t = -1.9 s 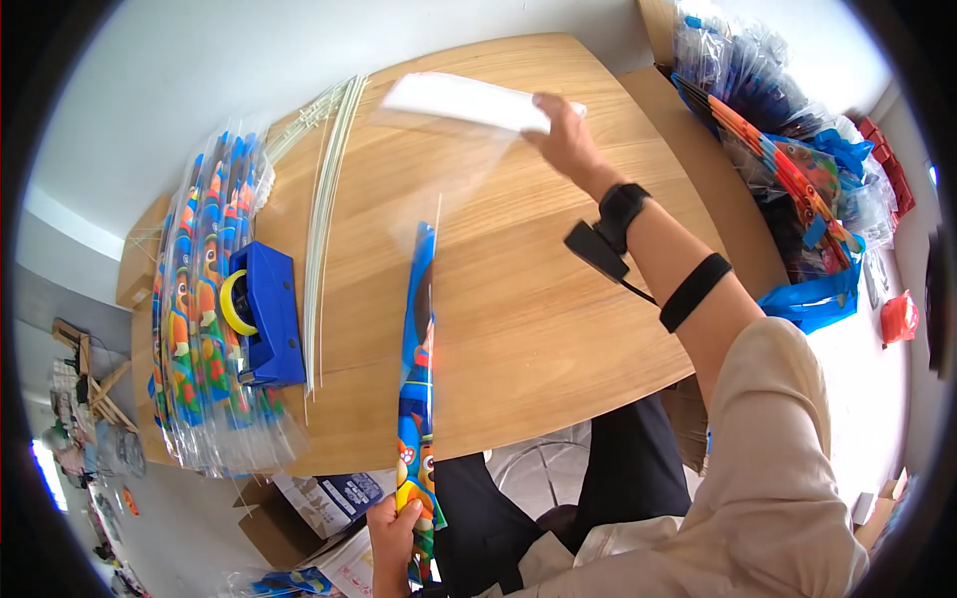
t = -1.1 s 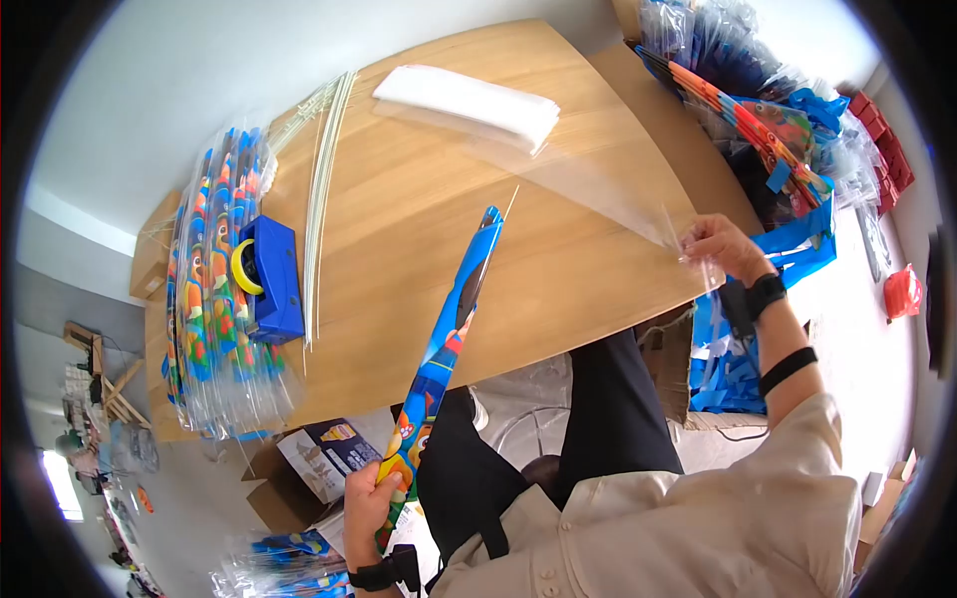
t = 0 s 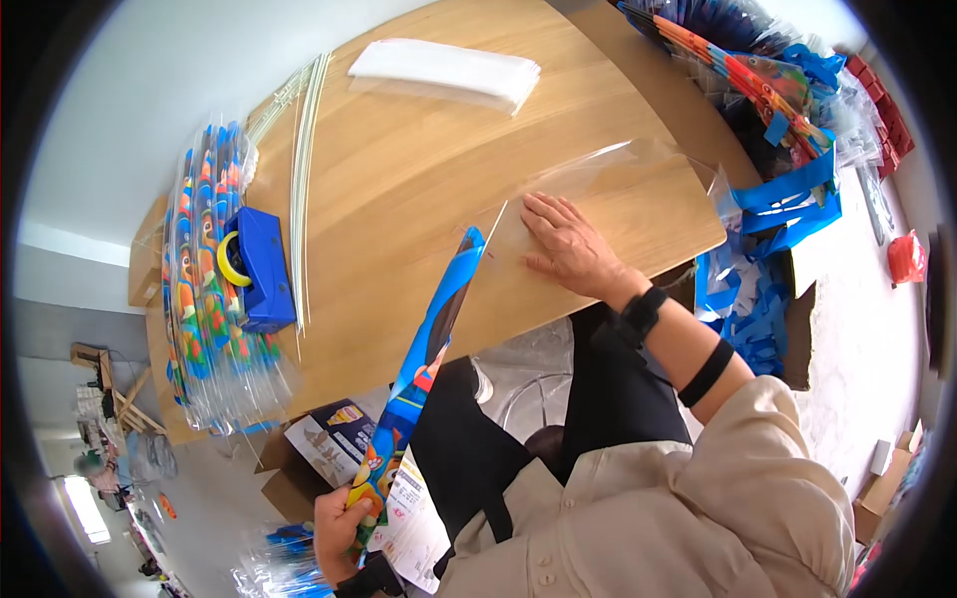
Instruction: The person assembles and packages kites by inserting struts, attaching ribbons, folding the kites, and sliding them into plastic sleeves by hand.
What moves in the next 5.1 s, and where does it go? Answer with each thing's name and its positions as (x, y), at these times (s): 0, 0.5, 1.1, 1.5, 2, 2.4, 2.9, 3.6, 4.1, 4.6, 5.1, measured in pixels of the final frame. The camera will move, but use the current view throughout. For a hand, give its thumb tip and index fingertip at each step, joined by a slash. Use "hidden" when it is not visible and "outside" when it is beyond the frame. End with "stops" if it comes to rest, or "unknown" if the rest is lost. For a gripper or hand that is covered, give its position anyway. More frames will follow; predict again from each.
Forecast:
rolled colorful kite: (414, 381) (403, 400) (442, 413) (309, 291) (393, 318) (349, 223) (392, 254) (384, 258) (372, 234) (360, 195) (361, 197)
clear plastic sleeve: (598, 176) (596, 180) (581, 263) (270, 148) (355, 190) (295, 131) (356, 197) (358, 224) (367, 222) (360, 195) (367, 207)
left hand: (368, 500)/(372, 498) (350, 499)/(350, 497) (396, 493)/(398, 489) (384, 425)/(395, 428) (441, 438)/(447, 427) (416, 339)/(421, 331) (436, 350)/(449, 351) (469, 420)/(470, 400) (439, 391)/(423, 362) (417, 332)/(392, 313) (403, 318)/(379, 269)
right hand: (523, 258)/(527, 205) (507, 253)/(519, 218) (458, 394)/(458, 378) (363, 423)/(347, 397) (418, 366)/(410, 341) (389, 320)/(382, 287) (420, 299)/(409, 275) (427, 309)/(412, 286) (429, 340)/(414, 323) (439, 322)/(426, 307) (420, 333)/(414, 331)

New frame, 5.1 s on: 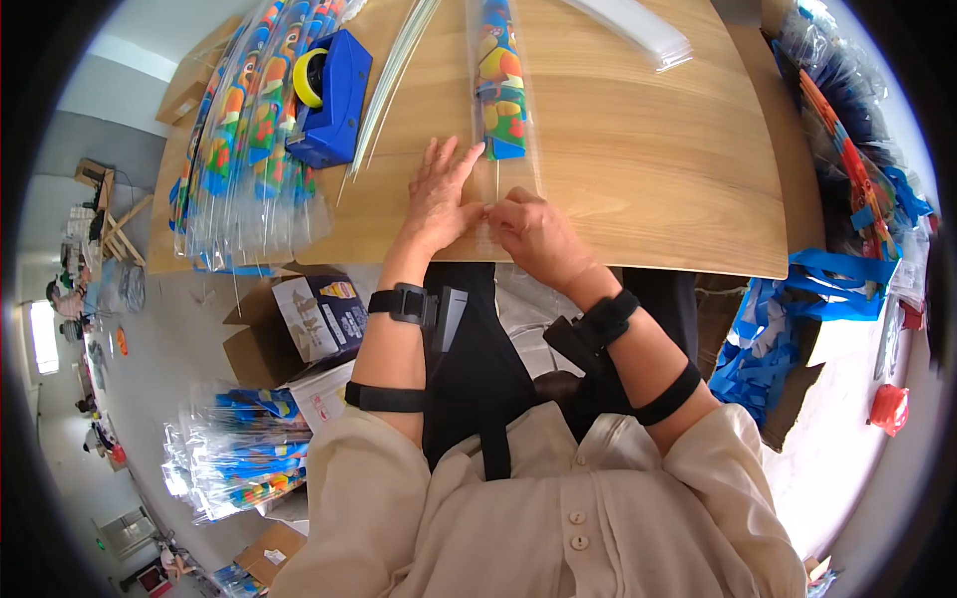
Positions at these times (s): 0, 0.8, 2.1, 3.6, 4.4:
rolled colorful kite: (499, 63) (501, 78) (506, 95) (341, 26) hidden
clear plastic sleeve: (501, 75) (502, 90) (508, 109) (340, 34) hidden
left hand: (478, 201)/(477, 141) (483, 207)/(479, 141) (489, 236)/(480, 240) (327, 141)/(319, 139) (513, 200)/(510, 169)
right hand: (502, 221)/(496, 216) (604, 320)/(611, 317) (545, 232)/(560, 237) (548, 288)/(553, 217) (773, 223)/(775, 230)

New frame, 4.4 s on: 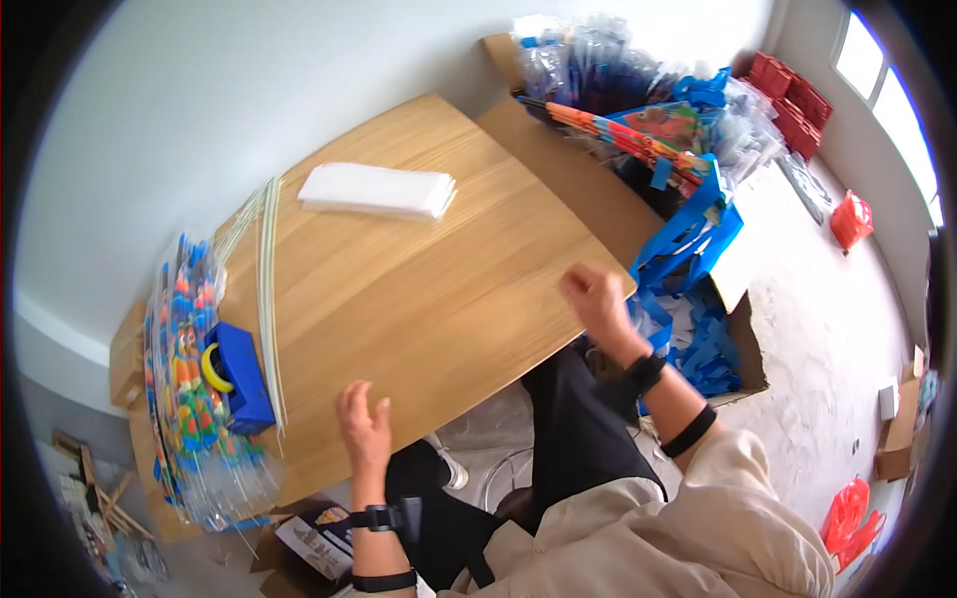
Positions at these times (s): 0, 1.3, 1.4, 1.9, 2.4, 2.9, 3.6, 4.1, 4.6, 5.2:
cartoon dog kite with blue ribbon tails: hidden (440, 323) (439, 331) (426, 285) (434, 325) (430, 326) (434, 332) (435, 332) (425, 306) (425, 317)
left hand: (382, 402)/(366, 383) (407, 406)/(388, 381) (405, 403)/(400, 390) (378, 359)/(379, 348) (387, 393)/(388, 381) (380, 400)/(379, 390) (389, 404)/(388, 394) (384, 414)/(388, 398) (400, 402)/(394, 388) (387, 406)/(387, 398)
right hand: (566, 277)/(573, 279) (546, 351)/(546, 347) (548, 351)/(548, 348) (509, 344)/(502, 345) (598, 346)/(525, 362) (534, 377)/(528, 364) (534, 451)/(526, 441) (554, 266)/(535, 274) (539, 404)/(541, 400) (513, 386)/(508, 393)

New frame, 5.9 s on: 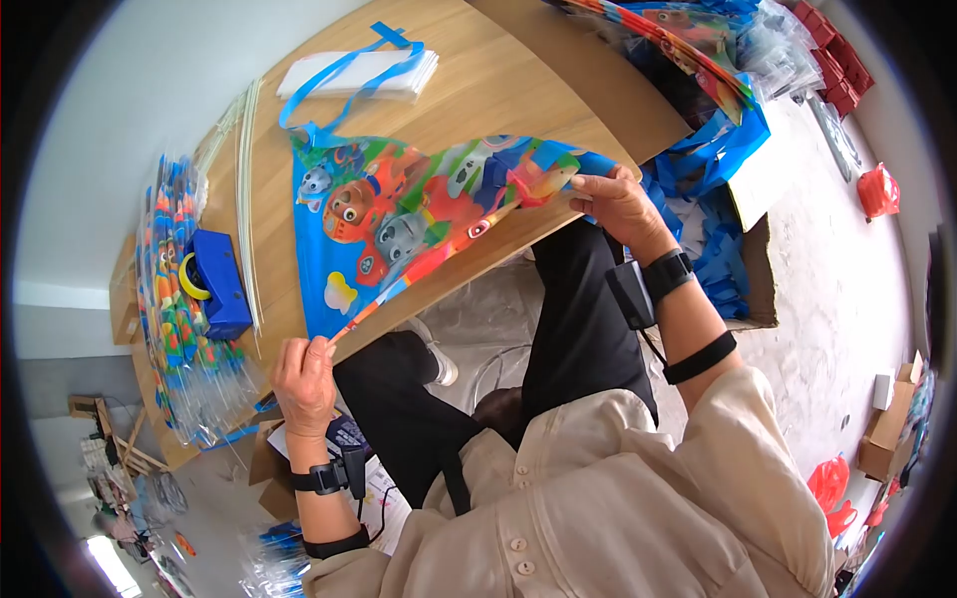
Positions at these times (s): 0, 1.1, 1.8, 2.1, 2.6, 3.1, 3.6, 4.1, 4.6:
cartoon dog kite with blue ribbon tails: (401, 221) (375, 119) (378, 174) (380, 177) (380, 166) (383, 161) (384, 166) (397, 172) (386, 165)
left hand: (327, 346)/(323, 337) (282, 252)/(293, 230) (348, 291)/(330, 268) (306, 247)/(282, 242) (292, 226)/(290, 233) (299, 217)/(295, 223) stops
right hand: (572, 170)/(566, 157) (784, 147)/(755, 146) (486, 248)/(471, 199) (467, 261)/(449, 207) (468, 259)/(456, 204) (475, 250)/(466, 194) (477, 252)/(470, 197) (437, 223)/(436, 172) (403, 325)/(370, 264)

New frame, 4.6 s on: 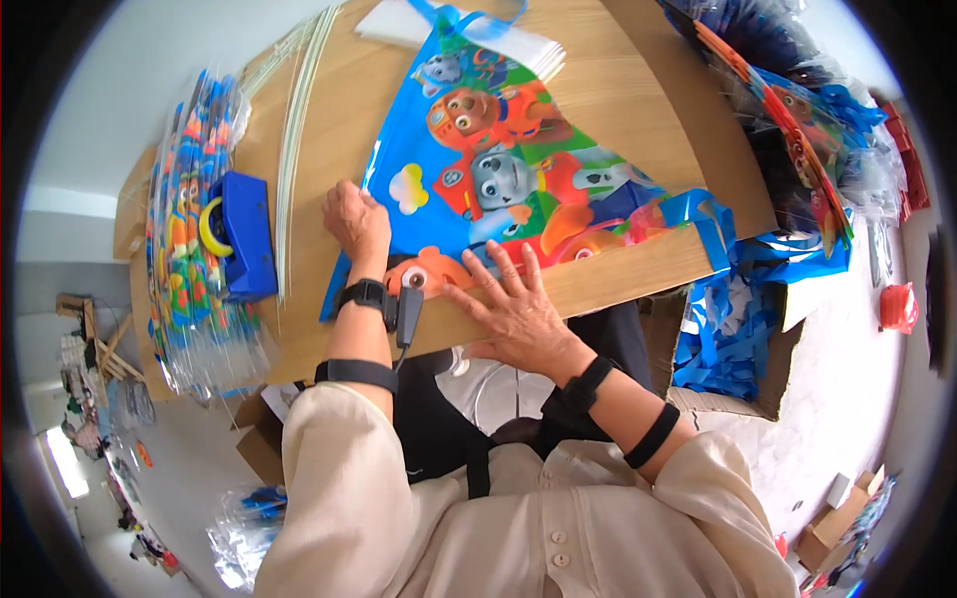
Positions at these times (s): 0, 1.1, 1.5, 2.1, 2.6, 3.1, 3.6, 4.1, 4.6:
cartoon dog kite with blue ribbon tails: (493, 172) (491, 181) (510, 176) (554, 176) (588, 167) (520, 174) (552, 178) (567, 183) (564, 178)
left hand: (362, 191)/(357, 190) (373, 259)/(343, 229) (371, 255)/(345, 224) (693, 227)/(687, 184) (672, 85)/(664, 61) (224, 257)/(181, 240) (682, 229)/(651, 189) (668, 260)/(651, 257) (602, 242)/(587, 243)
right hand: (465, 352)/(446, 281) (494, 338)/(473, 270) (599, 283)/(629, 222) (605, 282)/(630, 222) (609, 280)/(638, 225) (603, 288)/(638, 228) (602, 290)/(633, 234) (602, 285)/(633, 226) (603, 285)/(637, 227)

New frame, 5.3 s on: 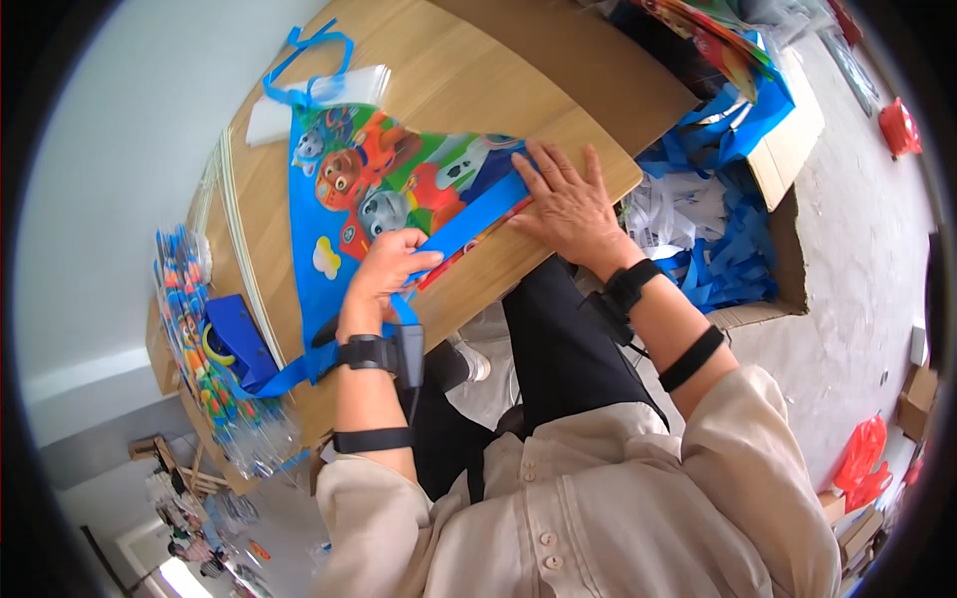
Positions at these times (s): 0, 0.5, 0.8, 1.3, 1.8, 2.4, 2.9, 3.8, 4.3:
cartoon dog kite with blue ribbon tails: (381, 206) (370, 220) (366, 224) (359, 230) (349, 238) (365, 225) (361, 229) (370, 215) (374, 214)
left hand: (434, 253)/(428, 254) (348, 314)/(343, 326) (355, 316)/(345, 325) (351, 315)/(343, 323) (288, 303)/(299, 315) (350, 292)/(352, 277) (360, 325)/(359, 313) stops
right hand: (511, 212)/(521, 152) (511, 211)/(518, 149) (511, 213)/(513, 150) (384, 363)/(357, 310) (381, 365)/(359, 310) (387, 365)/(368, 312) (382, 366)/(359, 314) (378, 255)/(401, 225) (502, 161)/(497, 141)

